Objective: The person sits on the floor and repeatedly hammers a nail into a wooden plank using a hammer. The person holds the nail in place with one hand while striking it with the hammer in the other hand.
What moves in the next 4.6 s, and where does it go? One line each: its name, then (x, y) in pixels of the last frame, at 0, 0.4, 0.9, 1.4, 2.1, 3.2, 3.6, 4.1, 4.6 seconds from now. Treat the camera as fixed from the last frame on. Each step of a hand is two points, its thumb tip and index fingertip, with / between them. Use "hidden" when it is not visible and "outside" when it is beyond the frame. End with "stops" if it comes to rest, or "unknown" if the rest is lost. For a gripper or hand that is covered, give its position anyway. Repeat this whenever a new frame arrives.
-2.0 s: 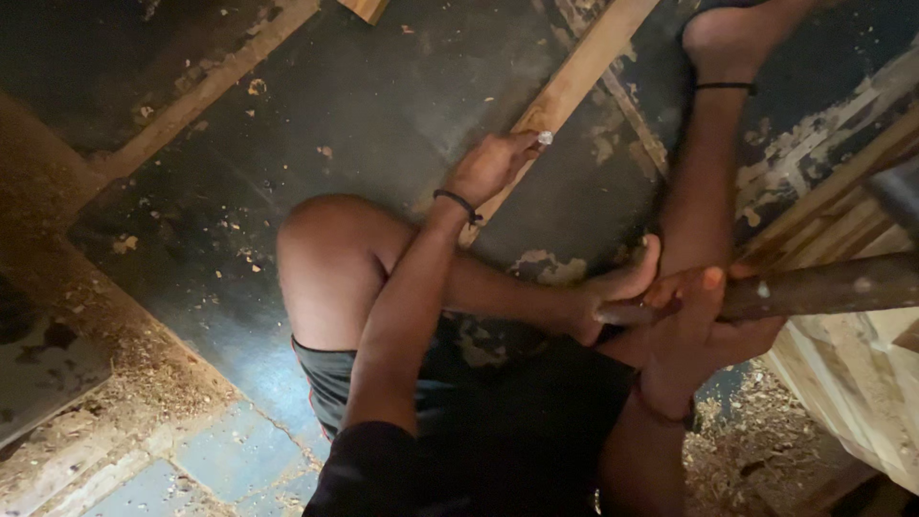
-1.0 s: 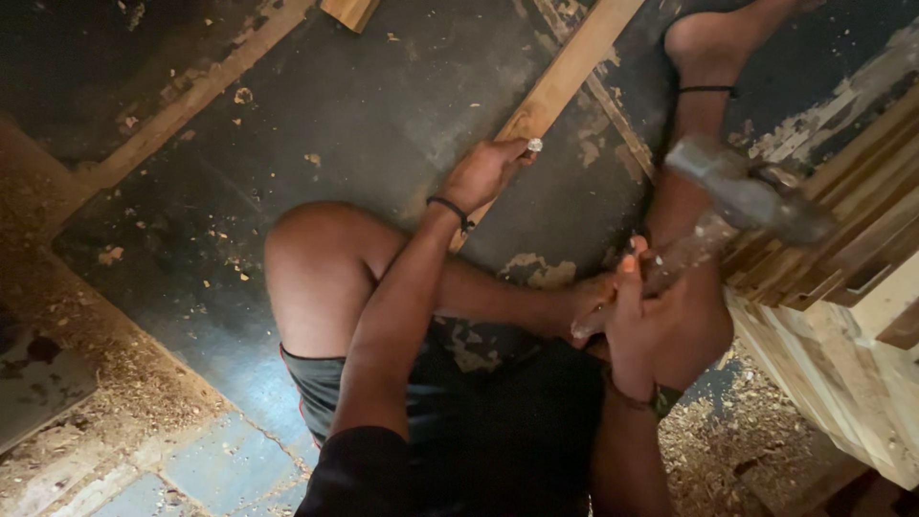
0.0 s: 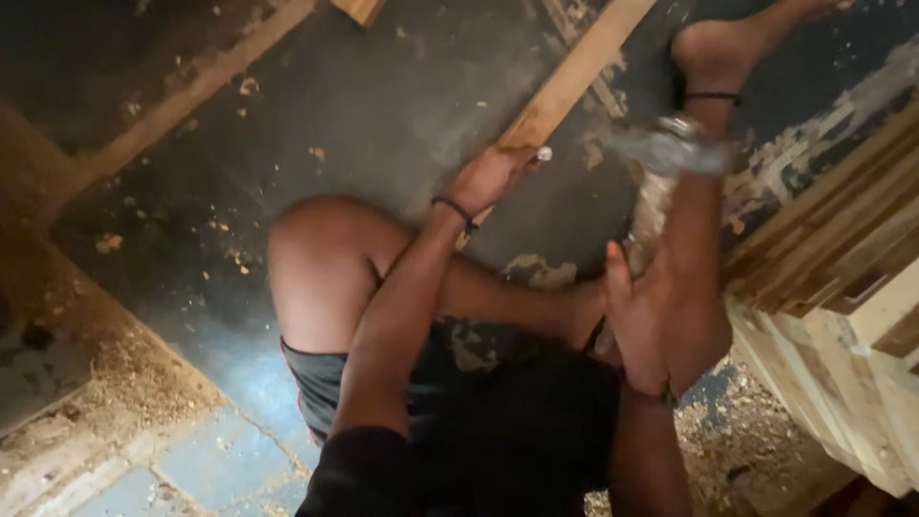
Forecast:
wooden-handled hammer: (653, 205) (762, 272) (633, 220) (719, 246) (687, 234) (770, 268) (547, 208) (754, 255) (877, 315)
nail-like metal chisel: (538, 157) (535, 157) (540, 161) (524, 149) (528, 151) (506, 152) (514, 152) (508, 131) (517, 143)
left hand: (527, 165)/(535, 164) (523, 166)/(532, 158) (527, 167)/(533, 161) (524, 158)/(521, 153) (513, 160)/(527, 145) (512, 159)/(512, 149) (508, 159)/(513, 151) (512, 144)/(514, 132) (515, 154)/(520, 137)
right hand: (619, 253)/(662, 234) (671, 272)/(691, 272) (597, 245)/(619, 244) (641, 262)/(667, 254) (624, 248)/(624, 251) (666, 269)/(674, 267) (550, 259)/(564, 254) (660, 272)/(683, 285) (761, 282)/(804, 268)

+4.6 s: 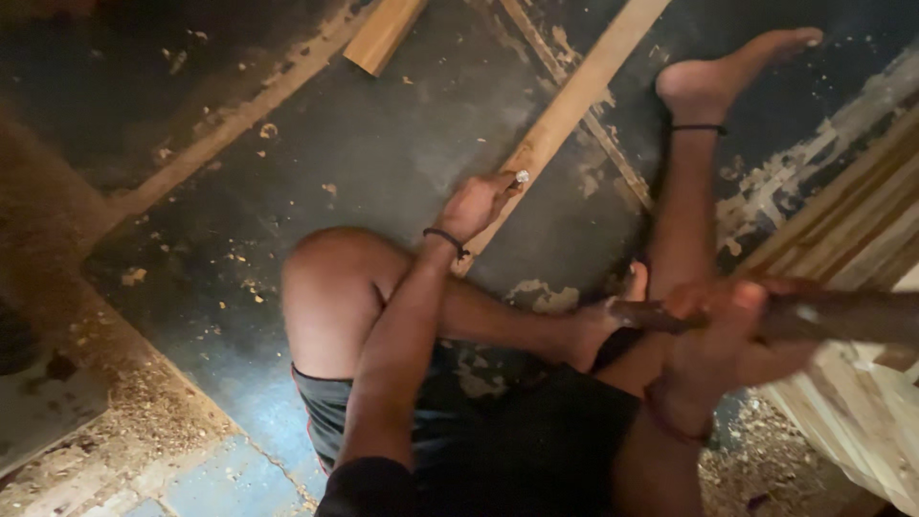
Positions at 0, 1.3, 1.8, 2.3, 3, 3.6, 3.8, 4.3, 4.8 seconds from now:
wooden-handled hammer: (854, 316) (686, 239) (650, 233) (718, 253) (613, 237) (701, 252) (546, 214) (626, 233) (692, 250)
nail-like metal chisel: (515, 181) (513, 178) (503, 172) (503, 173) (500, 176) (501, 175) (500, 181) (493, 175) (506, 183)
left hand: (514, 190)/(518, 175) (510, 186)/(514, 174) (504, 180)/(508, 172) (504, 183)/(508, 169) (496, 185)/(503, 168) (501, 185)/(504, 175) (493, 191)/(500, 182) (494, 187)/(500, 179) (507, 191)/(507, 178)
right hand: (746, 291)/(785, 278) (623, 267)/(653, 269) (603, 270)/(612, 270) (639, 274)/(642, 280) (577, 264)/(598, 279) (624, 269)/(643, 260) (552, 261)/(571, 262) (582, 270)/(593, 277) (620, 270)/(633, 271)

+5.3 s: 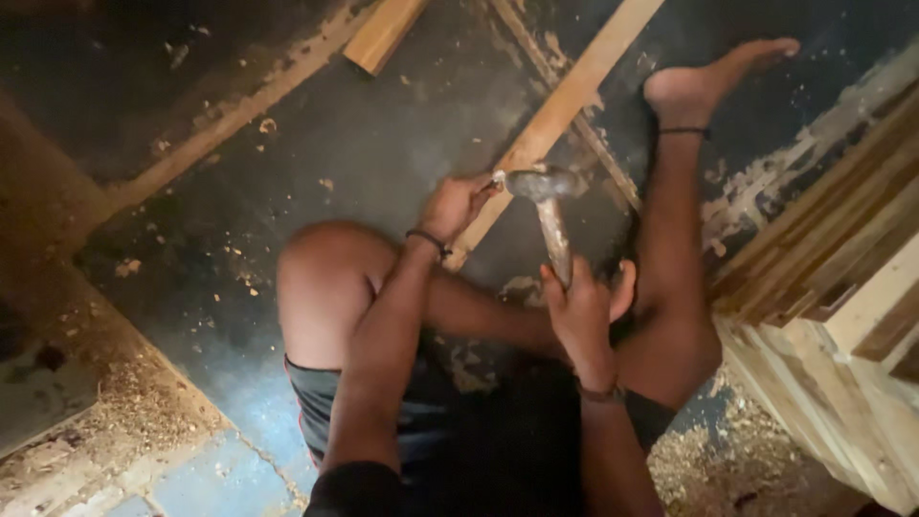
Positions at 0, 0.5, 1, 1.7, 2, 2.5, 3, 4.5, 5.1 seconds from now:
wooden-handled hammer: (551, 224) (765, 287) (544, 256) (648, 255) (664, 260) (765, 275) (611, 229) (727, 256) (576, 223)
nail-like metal chisel: (494, 181) (507, 189) (504, 194) (502, 189) (496, 190) (513, 179) (502, 180) (517, 186) (515, 188)
left hand: (486, 190)/(495, 180) (503, 196)/(509, 184) (503, 201)/(509, 188) (504, 197)/(505, 186) (502, 196)/(502, 185) (509, 186)/(517, 174) (505, 189)/(507, 178) (514, 195)/(519, 187) (516, 189)/(520, 181)
right hand: (547, 267)/(562, 267) (665, 276)/(675, 275) (539, 285)/(561, 290) (603, 285)/(611, 283) (619, 282)/(635, 290) (675, 272)/(713, 278) (580, 263)/(596, 267) (641, 270)/(651, 285) (568, 263)/(591, 266)

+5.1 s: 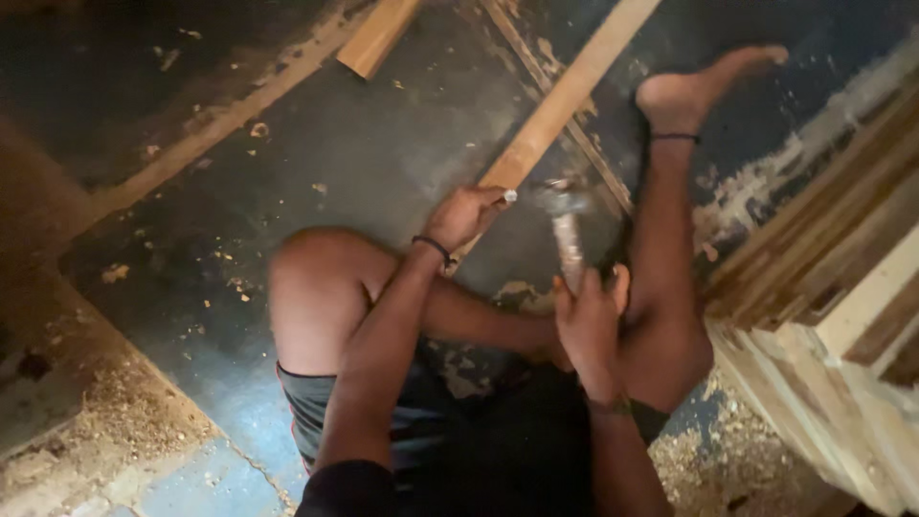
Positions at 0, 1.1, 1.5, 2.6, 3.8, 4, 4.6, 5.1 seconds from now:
wooden-handled hammer: (566, 236) (547, 234) (568, 261) (619, 246) (565, 237) (576, 230) (778, 307) (548, 221)
right hand: (558, 276)/(581, 278) (546, 283)/(556, 274) (549, 297)/(566, 296) (591, 283)/(615, 275) (564, 270)/(584, 270) (560, 276)/(573, 281) (669, 291)/(681, 283) (541, 264)/(556, 266)

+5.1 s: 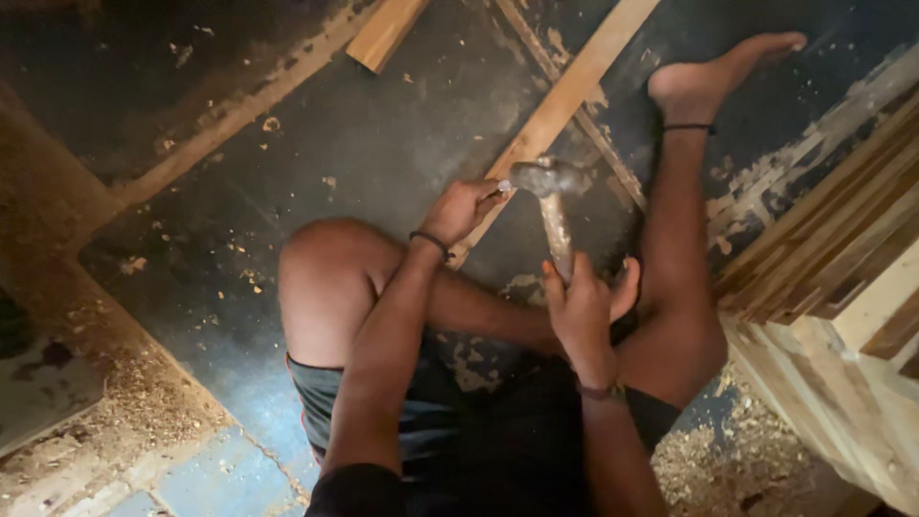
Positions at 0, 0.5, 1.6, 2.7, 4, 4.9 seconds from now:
wooden-handled hammer: (554, 218) (658, 259) (679, 238) (673, 224) (536, 226) (674, 247)
right hand: (547, 261)/(562, 264) (602, 279)/(618, 264) (610, 266)/(621, 263) (613, 252)/(628, 245) (543, 256)/(559, 253) (607, 274)/(623, 262)

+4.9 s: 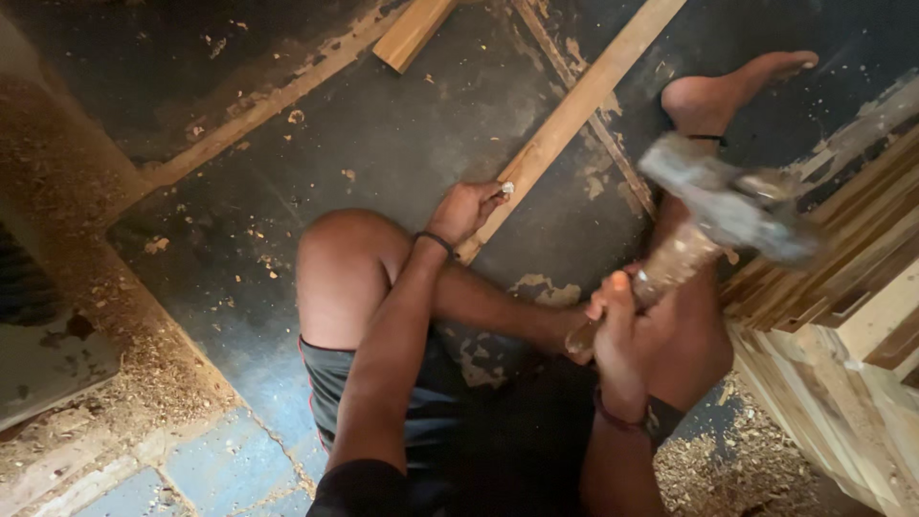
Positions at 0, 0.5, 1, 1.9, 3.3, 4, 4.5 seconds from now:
wooden-handled hammer: (681, 251) (580, 236) (748, 280) (734, 290) (595, 236) (757, 300) (610, 242)
left hand: (503, 197)/(506, 188) (504, 200)/(506, 189) (505, 203)/(510, 191) (510, 205)/(513, 195) (515, 208)/(516, 200) (519, 204)/(520, 197) (513, 208)/(516, 208)
right hand: (614, 276)/(630, 265) (567, 273)/(577, 272) (654, 274)/(651, 281) (651, 280)/(647, 284) (574, 273)/(590, 270) (651, 304)/(651, 302) (586, 288)/(613, 272)

